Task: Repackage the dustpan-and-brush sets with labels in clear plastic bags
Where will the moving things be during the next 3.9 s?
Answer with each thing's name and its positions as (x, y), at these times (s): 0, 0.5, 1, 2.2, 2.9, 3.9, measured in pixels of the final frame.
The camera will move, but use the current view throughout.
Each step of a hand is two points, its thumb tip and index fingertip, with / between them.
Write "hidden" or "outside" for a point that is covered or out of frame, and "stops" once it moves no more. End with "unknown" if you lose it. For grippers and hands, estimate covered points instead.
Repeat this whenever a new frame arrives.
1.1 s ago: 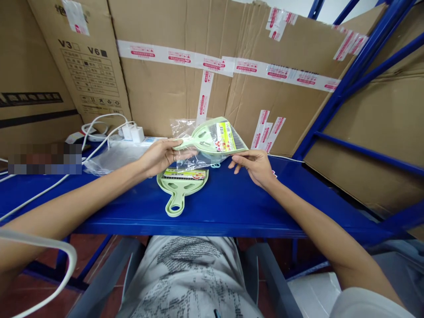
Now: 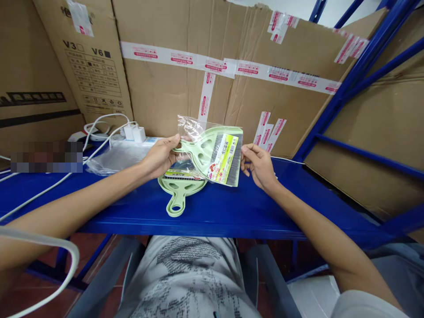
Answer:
green dustpan-and-brush set with label: (212, 155) (213, 155) (215, 154) (212, 156) (205, 145) (202, 146)
clear plastic bag: (209, 152) (210, 152) (210, 153) (210, 155) (201, 143) (198, 146)
left hand: (182, 136)/(191, 140) (189, 140)/(199, 146) (187, 140)/(195, 145) (181, 136)/(189, 144) (169, 126)/(186, 133) (169, 131)/(179, 135)
right hand: (240, 147)/(241, 153) (240, 149)/(242, 152) (240, 149)/(243, 152) (239, 149)/(233, 152) (225, 175)/(223, 169) (235, 162)/(234, 160)

